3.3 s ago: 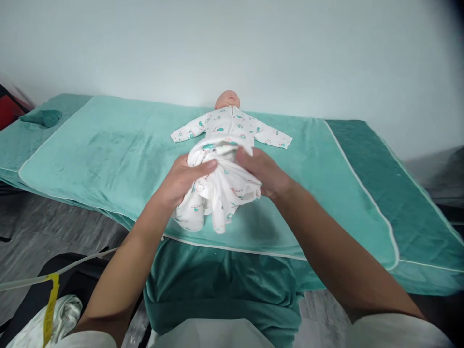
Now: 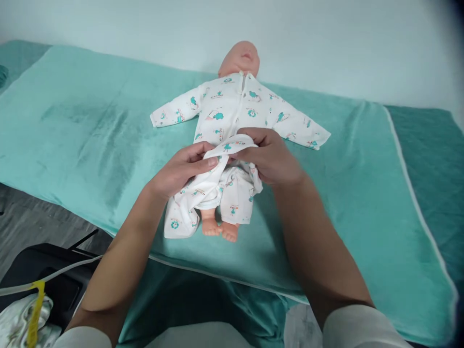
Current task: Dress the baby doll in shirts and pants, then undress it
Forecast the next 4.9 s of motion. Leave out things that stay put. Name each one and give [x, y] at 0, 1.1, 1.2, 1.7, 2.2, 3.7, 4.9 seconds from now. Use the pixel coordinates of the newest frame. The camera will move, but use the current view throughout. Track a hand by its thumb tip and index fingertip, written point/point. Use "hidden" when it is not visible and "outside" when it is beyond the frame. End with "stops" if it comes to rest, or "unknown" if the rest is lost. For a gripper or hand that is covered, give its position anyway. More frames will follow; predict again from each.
white patterned baby pants: [218, 186] [212, 189] [207, 190] [214, 194] [217, 194] [213, 219] [211, 223]
left hand: [223, 160]/[218, 161] [222, 142]/[218, 150] [220, 135]/[216, 147] [218, 131]/[210, 146] [229, 166]/[218, 164] [207, 212]/[207, 219] [190, 218]/[191, 225]
right hand: [224, 154]/[231, 157] [221, 167]/[220, 163] [213, 186]/[217, 179] [199, 177]/[216, 173] [223, 146]/[215, 147] [214, 193]/[217, 193] [207, 199]/[212, 199]

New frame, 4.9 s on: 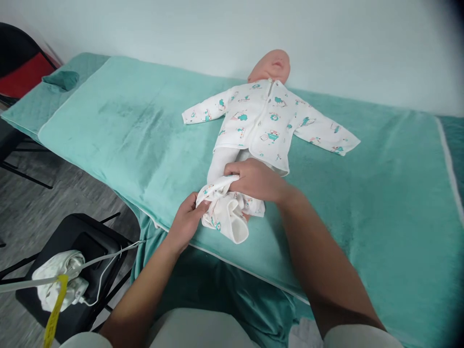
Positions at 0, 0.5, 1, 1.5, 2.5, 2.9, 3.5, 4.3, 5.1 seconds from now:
white patterned baby pants: [226, 208] [220, 192] [219, 178] [223, 177] [234, 182] stops
white patterned baby shirt: [261, 121] [261, 121] [261, 121] [261, 121] [265, 109] [265, 112] [302, 132] [305, 129] [306, 118]
left hand: [210, 198]/[209, 206] [208, 157]/[206, 168] [216, 129]/[207, 147] [212, 125]/[206, 148] [226, 137]/[228, 132] [214, 125]/[212, 135] [201, 125]/[203, 121] [181, 129]/[179, 117] [217, 163]/[214, 163]
right hand: [226, 184]/[231, 185] [221, 183]/[230, 179] [226, 173]/[227, 170] [231, 165]/[232, 164] [264, 144]/[264, 150] [279, 137]/[278, 146] [339, 163]/[353, 166] [300, 152]/[302, 157] [266, 178]/[273, 175]

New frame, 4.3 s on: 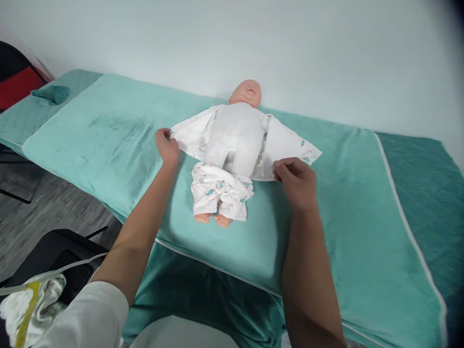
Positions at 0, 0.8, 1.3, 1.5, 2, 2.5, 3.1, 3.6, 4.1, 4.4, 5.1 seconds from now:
white patterned baby pants: [220, 191] [221, 192] [223, 191] [224, 183] [227, 181] [227, 182] [236, 180] [231, 179] [232, 179] [232, 177] [228, 175]
left hand: [171, 143]/[169, 132] [204, 174]/[202, 173] [204, 175]/[201, 175] [205, 150]/[202, 153] [211, 143]/[207, 148] [206, 158]/[207, 153] [211, 173]/[217, 160] [211, 169]/[211, 158] [212, 159]/[206, 154] [216, 144]/[207, 142] [218, 140]/[213, 141]
right hand: [274, 164]/[276, 167] [247, 187]/[252, 184] [257, 172]/[258, 164] [261, 169]/[254, 162] [250, 160]/[255, 159] [243, 175]/[243, 165] [247, 170]/[246, 165] [247, 165]/[256, 156] [253, 160]/[265, 148] [264, 154]/[263, 146] [252, 151]/[260, 150]

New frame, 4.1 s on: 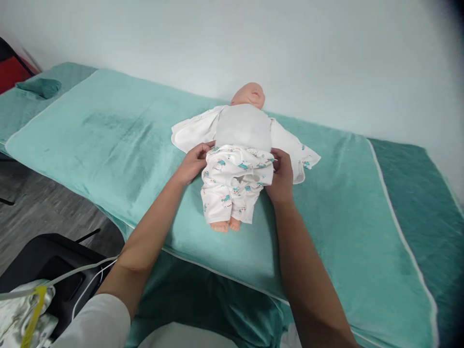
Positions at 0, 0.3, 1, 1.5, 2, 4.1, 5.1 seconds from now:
white patterned baby pants: [235, 183] [234, 181] [230, 178] [231, 169] stops
left hand: [215, 163]/[209, 157] [218, 146]/[209, 145] [221, 144]/[215, 144] [215, 120]/[209, 125] [216, 130]/[213, 136] [216, 136]/[225, 136] [217, 137]/[225, 136]
right hand: [256, 164]/[268, 152] [267, 158]/[266, 150] [256, 155]/[264, 154] [256, 125]/[261, 131] [260, 134]/[265, 141] [260, 145]/[259, 154] [255, 145]/[265, 152]

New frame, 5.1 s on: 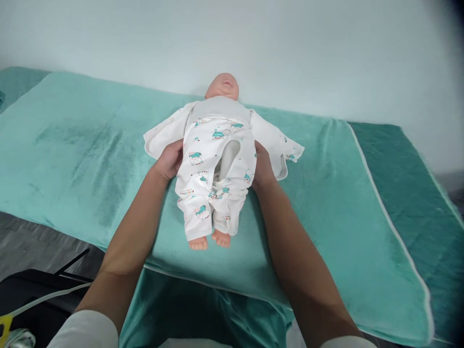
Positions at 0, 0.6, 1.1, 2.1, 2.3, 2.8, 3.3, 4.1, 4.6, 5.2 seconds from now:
left hand: [194, 143]/[203, 140] [193, 143]/[201, 143] [195, 144]/[201, 140] [199, 141]/[200, 135] [199, 140]/[198, 138] [191, 137]/[190, 139] [190, 131]/[192, 127] [203, 113]/[199, 119] [207, 102]/[200, 111] [200, 112]/[209, 110]
right hand: [235, 148]/[247, 153] [232, 150]/[232, 144] [235, 149]/[234, 144] [238, 146]/[241, 146] [241, 144]/[247, 143] [247, 142]/[252, 142] [248, 137]/[249, 135] [232, 117]/[236, 126] [231, 105]/[237, 118] [234, 110]/[230, 112]

